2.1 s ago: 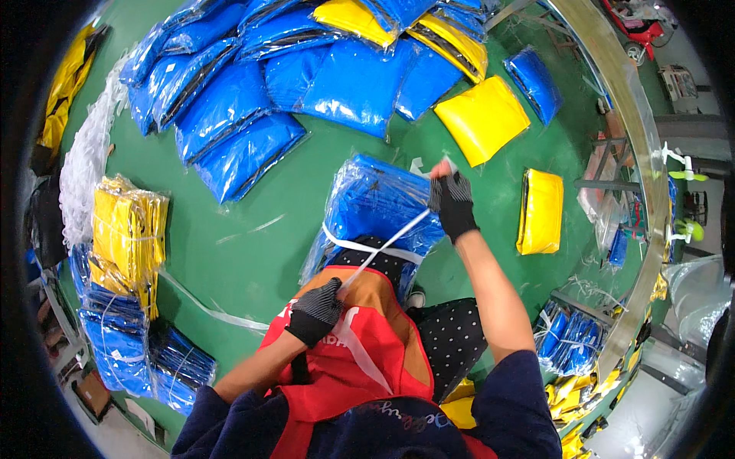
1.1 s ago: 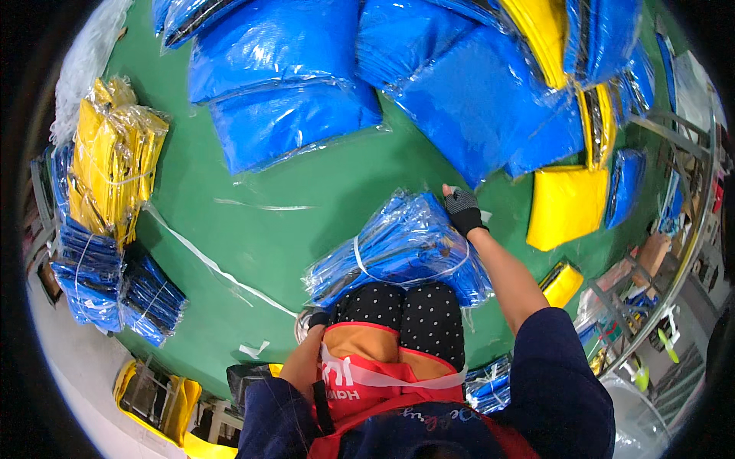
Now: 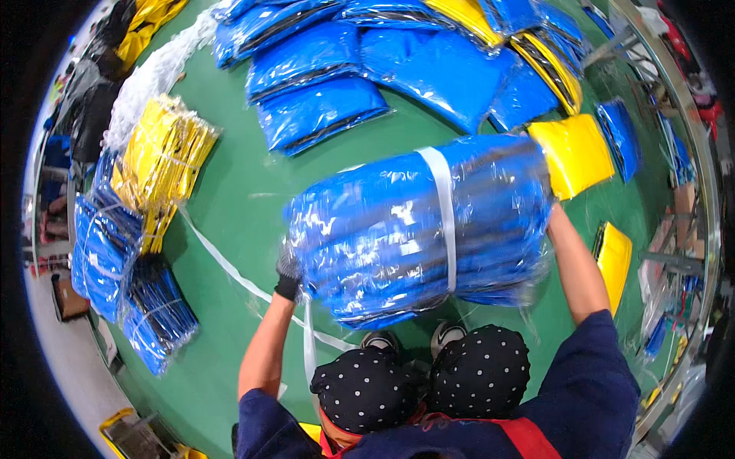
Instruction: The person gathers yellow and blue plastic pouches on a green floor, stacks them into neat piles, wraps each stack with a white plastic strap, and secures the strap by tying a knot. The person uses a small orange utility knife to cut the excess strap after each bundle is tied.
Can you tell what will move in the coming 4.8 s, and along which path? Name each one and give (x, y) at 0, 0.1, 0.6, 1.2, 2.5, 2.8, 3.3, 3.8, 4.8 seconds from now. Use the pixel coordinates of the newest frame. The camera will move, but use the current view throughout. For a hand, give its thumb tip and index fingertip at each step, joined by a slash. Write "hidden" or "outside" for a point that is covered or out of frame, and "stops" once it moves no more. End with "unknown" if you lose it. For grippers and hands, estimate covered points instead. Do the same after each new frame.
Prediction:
bundle of blue plastic pouches: (419, 227) (411, 201) (397, 254) (391, 229) stops
white plastic tying strap: (444, 212) (433, 192) (407, 248) (408, 237) (404, 213) (403, 216) (406, 187) (407, 196) (307, 221)
left hand: (316, 246)/(325, 238) (309, 265)/(308, 254) (310, 321)/(310, 321) (277, 247)/(283, 266) (390, 188)/(378, 196) (399, 197)/(388, 203) (371, 164)/(367, 184) (248, 336)/(239, 355) (251, 165)/(244, 185)
right hand: (528, 149)/(504, 164) (535, 167)/(509, 177) (499, 253)/(492, 267) (489, 246)/(489, 261) (408, 197)/(418, 198) (403, 194)/(416, 202) (408, 183)/(412, 191) (379, 250)/(382, 260) (299, 242)/(302, 246)

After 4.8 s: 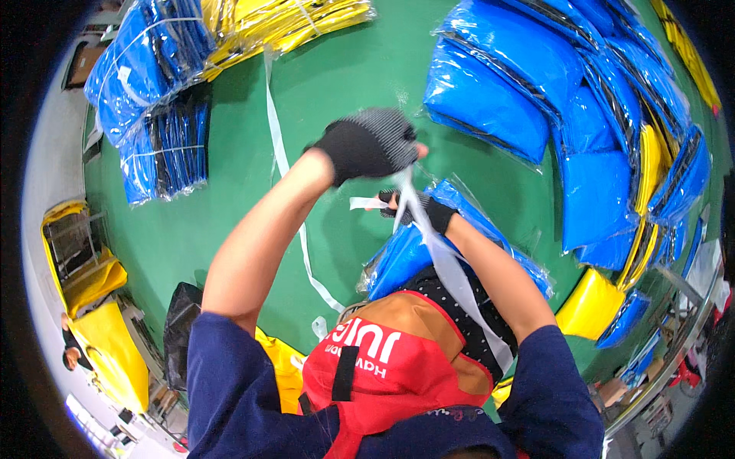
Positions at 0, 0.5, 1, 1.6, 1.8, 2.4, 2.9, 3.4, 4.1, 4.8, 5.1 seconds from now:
white plastic tying strap: (419, 218) (431, 189) (466, 209) (421, 242) (422, 252) (434, 257) (436, 259) (445, 196) (440, 222) (429, 228) (404, 243)
left hand: (435, 154)/(402, 152) (339, 134)/(336, 123) (360, 204)/(386, 209) (393, 224)/(403, 230) (374, 222)/(384, 224) (407, 219)/(407, 224) (399, 215)/(406, 220) (391, 209)/(403, 211) (414, 240)/(420, 230) (409, 246)/(407, 245) (401, 239)/(403, 234)
right hand: (383, 203)/(381, 205) (405, 181)/(395, 205) (413, 224)/(408, 224) (425, 249)/(427, 243) (438, 257)/(445, 254) (426, 195)/(427, 183) (596, 183)/(597, 179) (398, 232)/(400, 236) (410, 244)/(413, 243) (416, 241)/(418, 236) (413, 242)/(407, 233)

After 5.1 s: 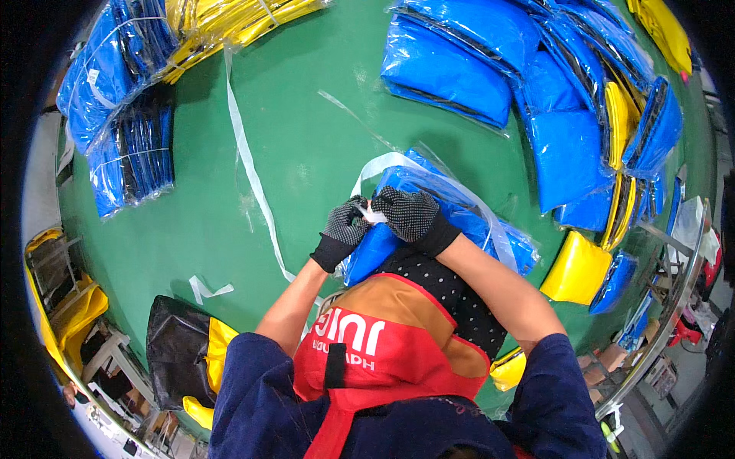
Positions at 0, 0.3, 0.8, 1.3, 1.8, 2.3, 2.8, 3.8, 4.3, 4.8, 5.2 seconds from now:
bundle of blue plastic pouches: (439, 218) (439, 218) (439, 218) (439, 218) (439, 218) (439, 218) (444, 238) (442, 254) stops
white plastic tying strap: (374, 213) (378, 215) (374, 208) (392, 233) (445, 245) (439, 206) (485, 265) (463, 253) (443, 247) (429, 261) (430, 259)
small orange cutter: hidden hidden hidden hidden (489, 325) (489, 325) (489, 325) (488, 319) (510, 334) (329, 292) (324, 285)
left hand: (371, 213)/(374, 209) (355, 197)/(355, 181) (333, 183)/(338, 183) (356, 178)/(352, 160) (330, 269)/(329, 249) (278, 247)/(284, 233) (464, 283)/(473, 258) (339, 219)/(333, 194) (337, 227)/(332, 196) (306, 244)/(309, 242) (306, 240)/(313, 236)
right hand: (384, 213)/(377, 205) (389, 212)/(382, 203) (400, 229)/(397, 223) (458, 257)/(471, 231) (441, 340)/(437, 328) (477, 305)/(486, 289) (477, 286)/(497, 283) (483, 309)/(504, 304) (510, 323)/(504, 313) (343, 259)/(336, 279) (338, 252)/(329, 271)

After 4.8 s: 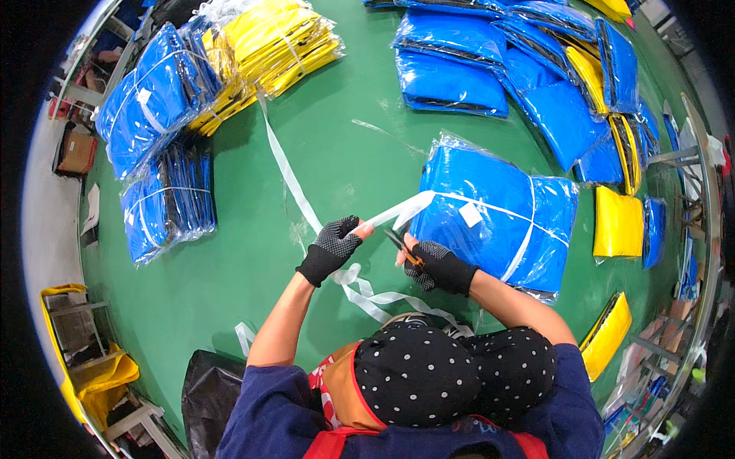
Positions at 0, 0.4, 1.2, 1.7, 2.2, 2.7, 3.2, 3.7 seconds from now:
bundle of blue plastic pouches: (496, 218) (496, 218) (496, 218) (496, 218) (475, 220) (258, 162) (313, 151) (313, 151)
white plastic tying strap: (488, 207) (488, 206) (513, 213) (513, 213) (490, 220) (238, 182) (296, 171) hidden
small orange cutter: (405, 250) (399, 244) (405, 241) (602, 237) (557, 189) (468, 121) hidden hidden
loose length of white plastic strap: hidden hidden (385, 298) (387, 299) (387, 299) (387, 299) (443, 264) (515, 287)
left hand: (369, 227)/(370, 235) (369, 223)/(373, 227) (376, 240)/(383, 239) (415, 205)/(390, 172) (404, 215)/(402, 206) (231, 239)/(210, 223) (440, 208)/(433, 208) (559, 248)/(553, 239)
right hand: (408, 236)/(403, 265) (402, 230)/(395, 257) (399, 232)/(393, 259) (586, 229)/(583, 224) (559, 218)/(548, 209) (448, 128)/(435, 133) (452, 327)/(459, 310) (503, 340)/(505, 340)

